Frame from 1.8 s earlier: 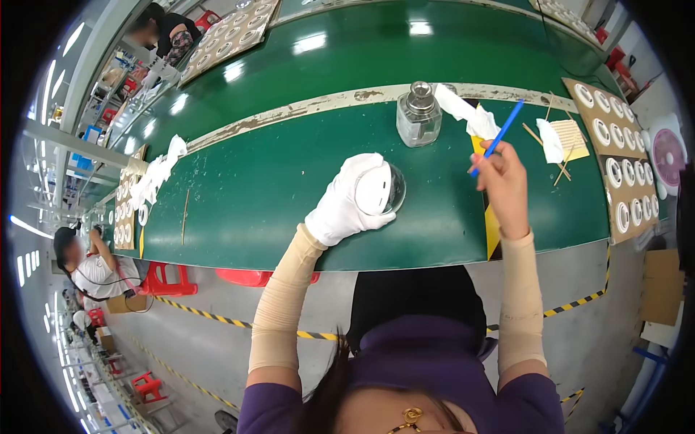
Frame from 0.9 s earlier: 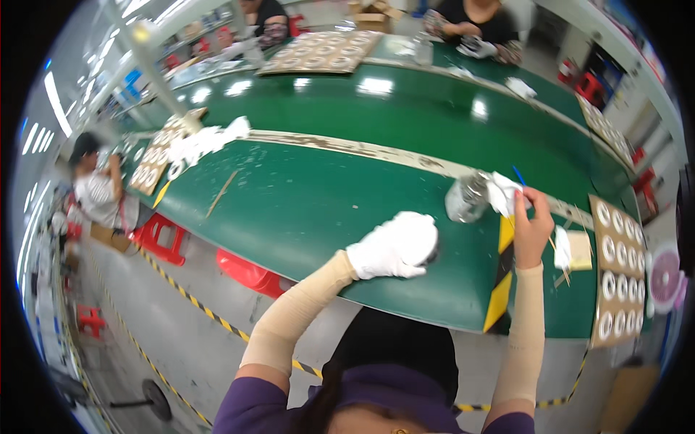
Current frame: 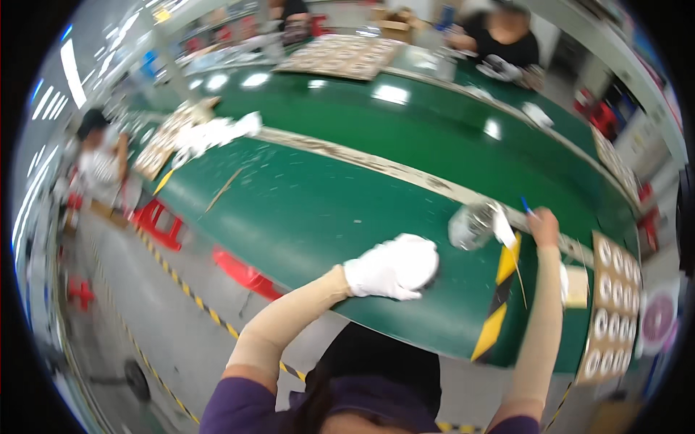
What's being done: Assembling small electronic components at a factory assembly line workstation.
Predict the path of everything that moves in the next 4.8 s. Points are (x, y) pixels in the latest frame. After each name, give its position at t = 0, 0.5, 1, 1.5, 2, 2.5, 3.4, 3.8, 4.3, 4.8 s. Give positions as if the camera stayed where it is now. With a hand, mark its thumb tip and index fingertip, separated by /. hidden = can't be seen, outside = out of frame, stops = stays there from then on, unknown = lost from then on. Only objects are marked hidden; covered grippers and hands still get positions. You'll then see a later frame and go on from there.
round white device with clear dome: (419, 264) (438, 268) (438, 266) (441, 265) (440, 275) (433, 271) (440, 274) (440, 270) (443, 267) (436, 268)
blue plastic pry stick: (528, 209) (505, 170) (424, 203) stops
white cleaning wipe: (526, 197) (520, 192) (501, 182) (498, 208) (505, 219) (454, 272) (459, 280) (453, 271) hidden hidden
left hand: (416, 296)/(429, 252) (428, 298)/(447, 244) (430, 297)/(448, 244) (430, 296)/(451, 245) (430, 306)/(450, 255) (431, 296)/(445, 250) (445, 297)/(446, 282) (438, 294)/(445, 257) (444, 293)/(445, 263) (450, 285)/(451, 274)
right hand: (529, 215)/(533, 215) (512, 190)/(514, 185) (510, 185)/(512, 180) (502, 216)/(508, 209) (508, 231)/(509, 226) (457, 279)/(460, 274) (453, 286)/(469, 268) (456, 274)/(458, 266) (464, 267)/(464, 273) (464, 270)/(466, 275)

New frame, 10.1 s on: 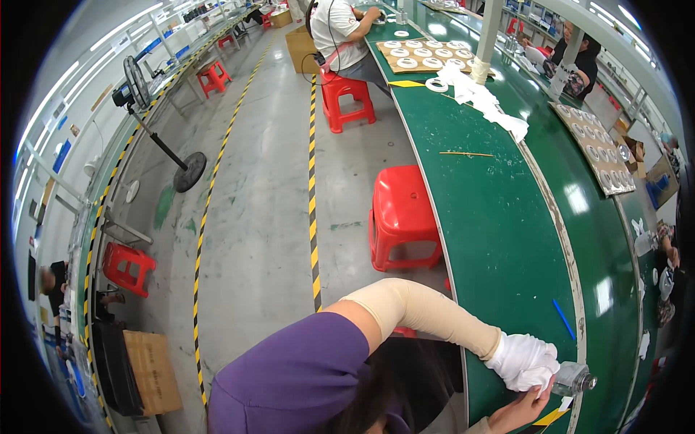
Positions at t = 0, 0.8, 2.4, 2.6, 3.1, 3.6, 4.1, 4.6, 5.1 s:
white cleaning wipe: (542, 384) (537, 386) (527, 380) (540, 379) (542, 378) (547, 382) (541, 386) (542, 379) (543, 374)
left hand: (526, 387)/(542, 376) (520, 390)/(539, 380) (514, 386)/(550, 361) (509, 385)/(549, 366) (510, 385)/(551, 366) (516, 388)/(550, 367) (521, 393)/(537, 374) (529, 384)/(539, 369) (526, 389)/(541, 366)
right hand: (541, 384)/(546, 378) (536, 387)/(544, 379) (526, 373)/(529, 382) (537, 375)/(537, 384) (538, 375)/(538, 384) (543, 377)/(549, 373) (532, 388)/(532, 389) (546, 383)/(540, 384) (540, 380)/(536, 383)

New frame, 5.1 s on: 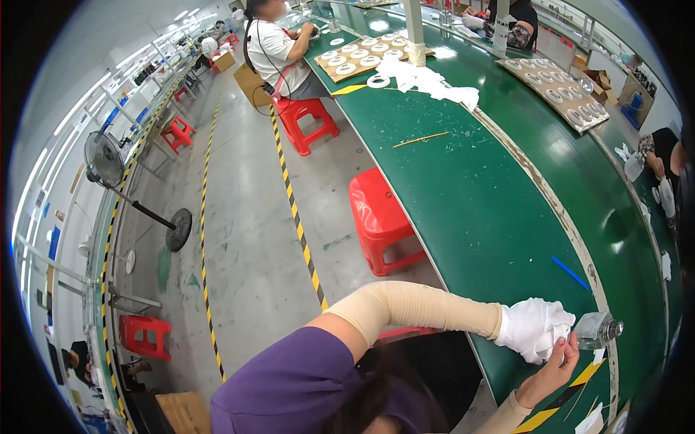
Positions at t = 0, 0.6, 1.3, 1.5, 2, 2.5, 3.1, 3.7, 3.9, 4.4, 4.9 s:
round white device with clear dome: (552, 341) (555, 341) (559, 337) (555, 340) (545, 334) (544, 333) (546, 338) (545, 337) (544, 336) (548, 327) (547, 334)
white cleaning wipe: (563, 335) (564, 345) (557, 351) (547, 359) (559, 345) (553, 344) (549, 350) (559, 341) (561, 337) (571, 362) (539, 370)
left hand: (548, 356)/(558, 329) (542, 356)/(561, 331) (540, 358)/(560, 326) (536, 362)/(558, 329) (532, 353)/(567, 313) (531, 352)/(565, 313) (530, 355)/(566, 319) (530, 354)/(567, 318) (530, 354)/(567, 318) (535, 350)/(567, 308) (525, 357)/(566, 317)
right hand: (561, 343)/(558, 347) (563, 348)/(560, 350) (555, 352)/(550, 355) (549, 354)/(551, 354) (553, 341)/(557, 341) (558, 343)/(564, 334) (540, 346)/(566, 331) (555, 337)/(567, 327) (554, 336)/(565, 324) (568, 360)/(569, 357) (550, 368)/(558, 359)

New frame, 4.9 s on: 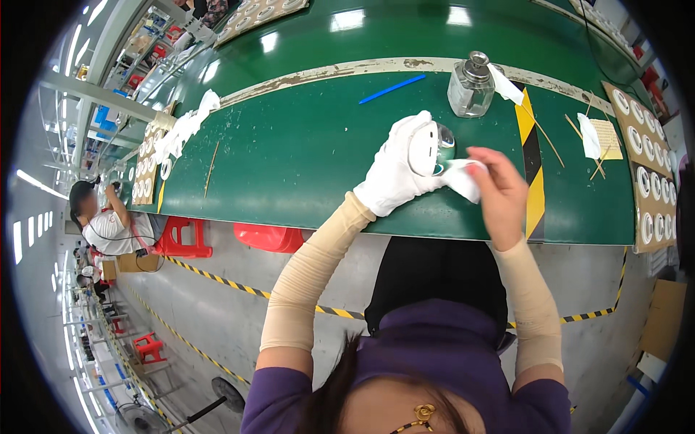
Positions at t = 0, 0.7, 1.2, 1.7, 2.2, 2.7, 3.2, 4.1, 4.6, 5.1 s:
white cleaning wipe: (464, 178) (450, 146) (450, 132) (493, 54) (466, 67) (489, 56) (480, 59) (447, 140) (450, 164) (448, 152)
left hand: (444, 184)/(426, 118) (448, 176)/(432, 120) (452, 174)/(426, 114) (442, 170)/(420, 110) (445, 164)/(429, 110) (444, 168)/(427, 118) (443, 171)/(428, 119) (448, 168)/(429, 114) (447, 173)/(430, 117) (450, 174)/(430, 120)
right hand: (470, 164)/(467, 150) (432, 147)/(436, 119) (447, 130)/(443, 121) (492, 54)/(495, 49) (486, 73)/(480, 63) (494, 47)/(494, 41) (491, 74)/(486, 63) (437, 144)/(447, 142) (441, 153)/(450, 153) (438, 149)/(450, 149)

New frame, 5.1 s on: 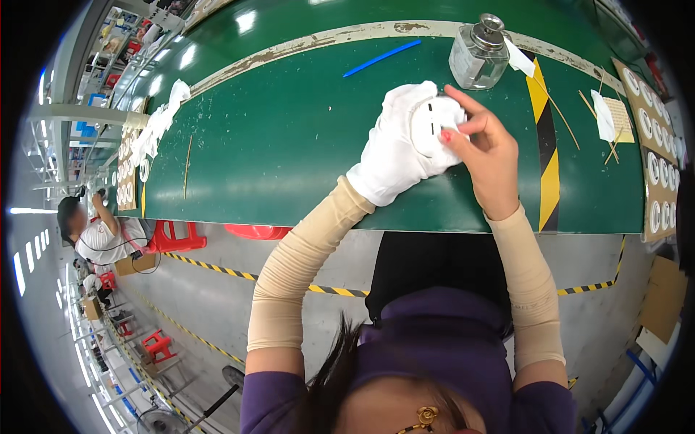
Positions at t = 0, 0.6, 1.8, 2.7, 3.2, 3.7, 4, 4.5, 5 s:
round white device with clear dome: (437, 127) (436, 124) (435, 121) (439, 129) (439, 129) (439, 121) (435, 122) (429, 112) (440, 123)
white cleaning wipe: (454, 135) (450, 135) (449, 130) (450, 131) (452, 104) (446, 82) (465, 96) (433, 135) (458, 90)
left hand: (454, 158)/(429, 95) (448, 152)/(427, 89) (453, 154)/(423, 88) (451, 148)/(434, 90) (450, 153)/(434, 92) (451, 147)/(434, 83) (447, 160)/(444, 101) (443, 151)/(428, 83) (444, 156)/(444, 92)
right hand: (442, 131)/(457, 131) (437, 132)/(445, 130) (438, 140)/(451, 132) (436, 130)/(450, 129) (446, 118)/(456, 121) (444, 80)/(456, 81) (475, 91)/(476, 82) (422, 122)/(441, 121) (467, 82)/(477, 84)

